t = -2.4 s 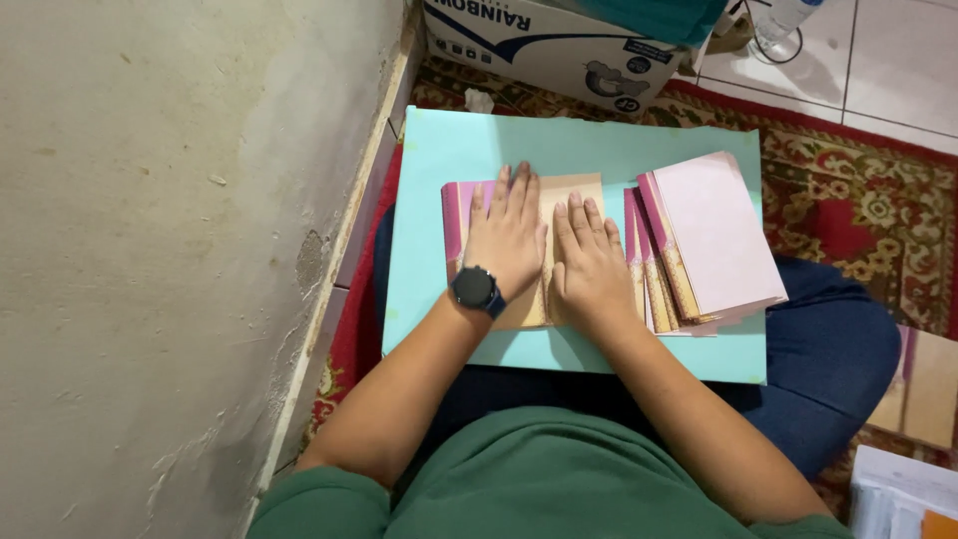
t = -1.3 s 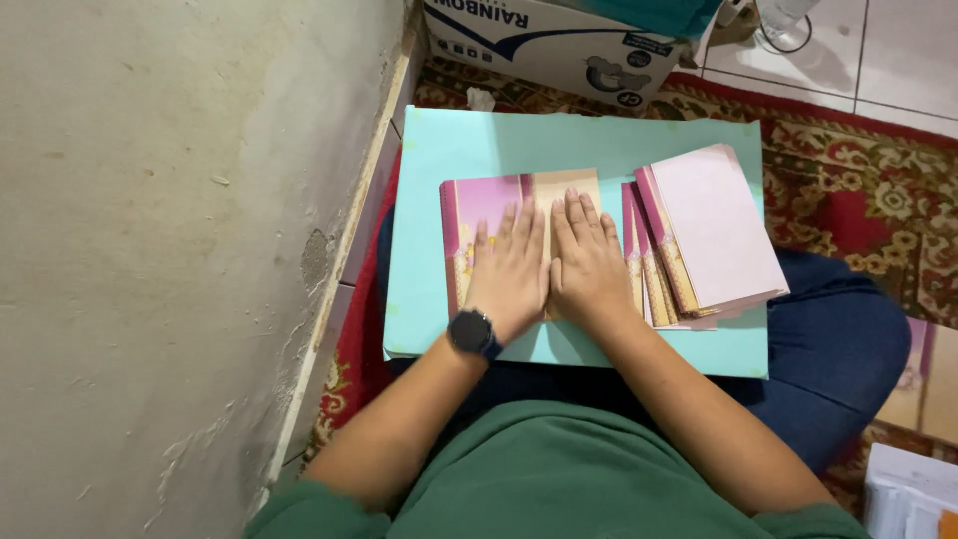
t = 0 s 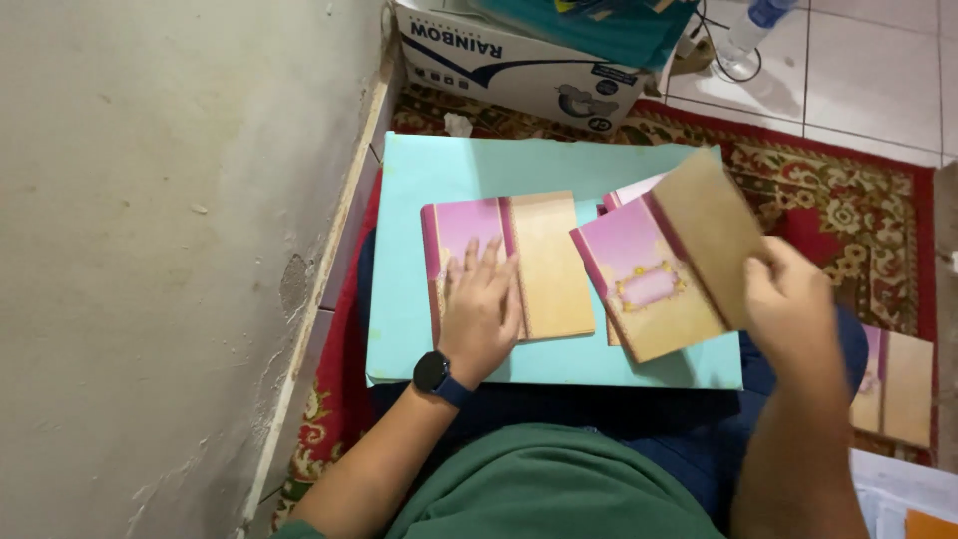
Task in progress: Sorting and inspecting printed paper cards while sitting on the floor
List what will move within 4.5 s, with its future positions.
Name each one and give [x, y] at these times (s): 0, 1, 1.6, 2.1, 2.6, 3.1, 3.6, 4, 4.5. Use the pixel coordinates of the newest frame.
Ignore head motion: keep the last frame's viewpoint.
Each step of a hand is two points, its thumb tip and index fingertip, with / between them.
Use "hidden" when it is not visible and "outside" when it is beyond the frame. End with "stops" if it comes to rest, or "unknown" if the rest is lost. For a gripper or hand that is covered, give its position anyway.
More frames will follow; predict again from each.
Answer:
pink and gold folded card: [671, 260] [513, 258] stops
left hand: [511, 291]/[516, 256] [464, 285]/[442, 240] [489, 292]/[447, 239] [490, 293]/[448, 238] [490, 292]/[446, 238] [532, 264]/[512, 209] [522, 287]/[521, 238] [522, 288]/[521, 239] [526, 253]/[519, 213]
right hand: [757, 269]/[752, 249] [575, 274]/[572, 256] [539, 289]/[534, 267] [527, 295]/[500, 249] [522, 304]/[522, 251] [529, 312]/[549, 254] [533, 312]/[551, 253] [535, 313]/[552, 255] [535, 307]/[561, 252]

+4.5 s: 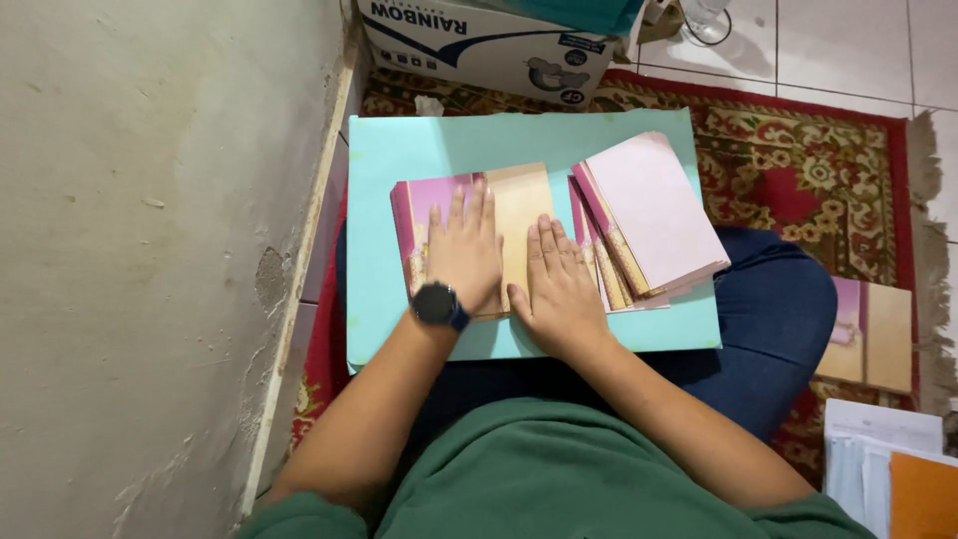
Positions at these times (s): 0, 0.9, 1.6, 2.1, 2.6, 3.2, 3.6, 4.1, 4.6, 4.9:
pink and gold folded card: [650, 214] [650, 214] [645, 214] [653, 180] [501, 241] [489, 249] [485, 250] stops
left hand: [500, 234]/[490, 195] [493, 281]/[493, 237] [486, 281]/[488, 237] [475, 284]/[476, 247] [400, 256]/[397, 222] [445, 269]/[415, 224] [452, 268]/[417, 224] [458, 265]/[417, 223] [470, 273]/[420, 221] [471, 276]/[418, 222]
right hand: [510, 288]/[533, 231] [508, 293]/[529, 232] [612, 253]/[655, 206] [732, 205]/[723, 190] [572, 260]/[585, 203] [559, 264]/[569, 206] [557, 263]/[563, 206] [556, 264]/[564, 209] [504, 283]/[490, 247] [495, 268]/[485, 219]

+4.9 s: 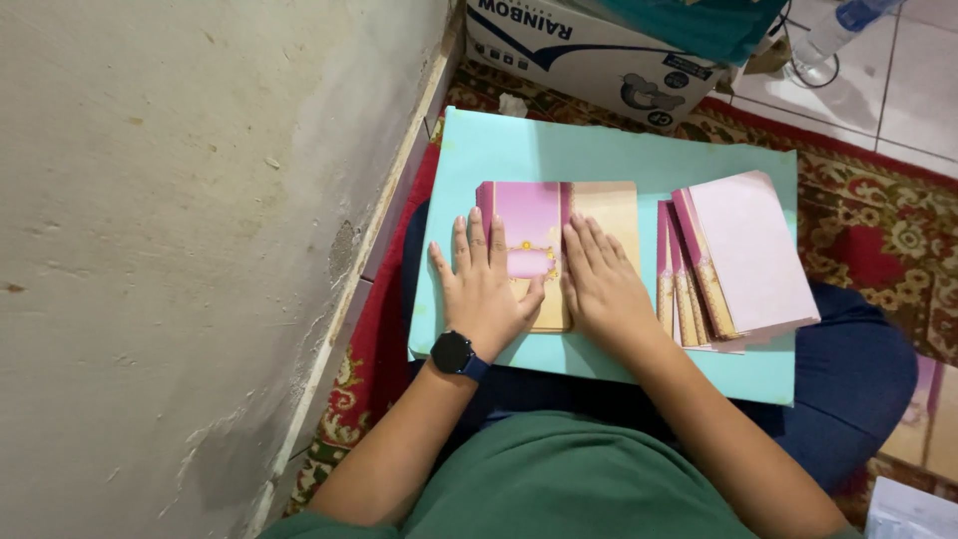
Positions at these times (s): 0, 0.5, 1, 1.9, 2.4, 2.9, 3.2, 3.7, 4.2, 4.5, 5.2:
pink and gold folded card: [744, 253] [744, 253] [744, 253] [744, 253] [744, 253] [744, 253] [729, 255] [732, 242] [623, 235] [574, 252] [567, 257]
left hand: [541, 280]/[496, 220] [535, 279]/[496, 219] [529, 282]/[496, 221] [567, 277]/[566, 234] [566, 225]/[564, 185] [560, 307]/[566, 259] [560, 308]/[566, 261] [553, 290]/[535, 227] [474, 263]/[474, 209] [506, 265]/[484, 212] [533, 282]/[505, 225]
right hand: [565, 276]/[563, 226] [554, 254]/[556, 203] [552, 239]/[559, 190] [579, 270]/[584, 221] [580, 274]/[587, 224] [625, 282]/[620, 242] [685, 298]/[738, 259] [811, 262]/[816, 255] [674, 268]/[693, 234] [636, 280]/[655, 237] [625, 281]/[644, 233]

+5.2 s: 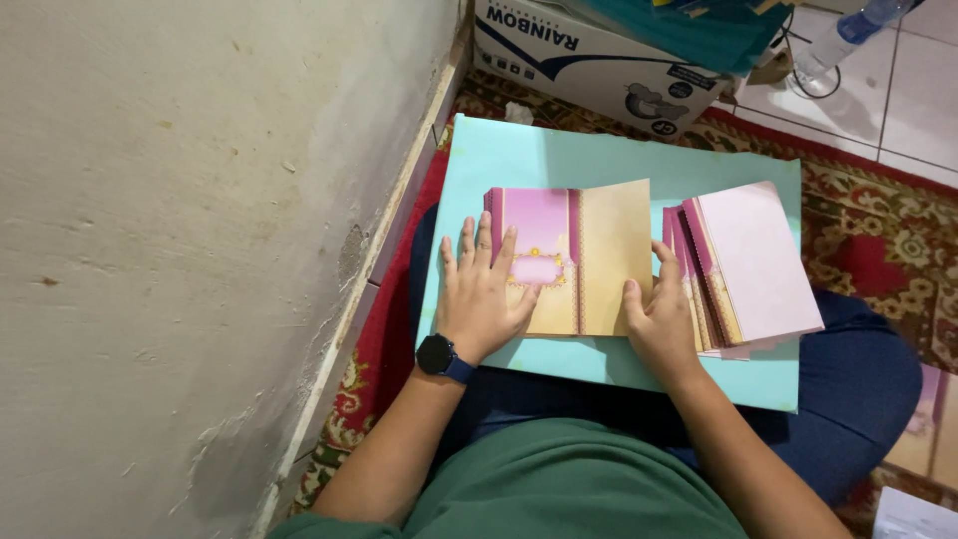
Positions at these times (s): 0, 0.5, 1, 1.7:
left hand: [539, 284]/[512, 228] [553, 300]/[508, 227] stops
right hand: [632, 285]/[651, 238] [581, 291]/[573, 268] [587, 284]/[571, 239] [554, 255]/[565, 203]

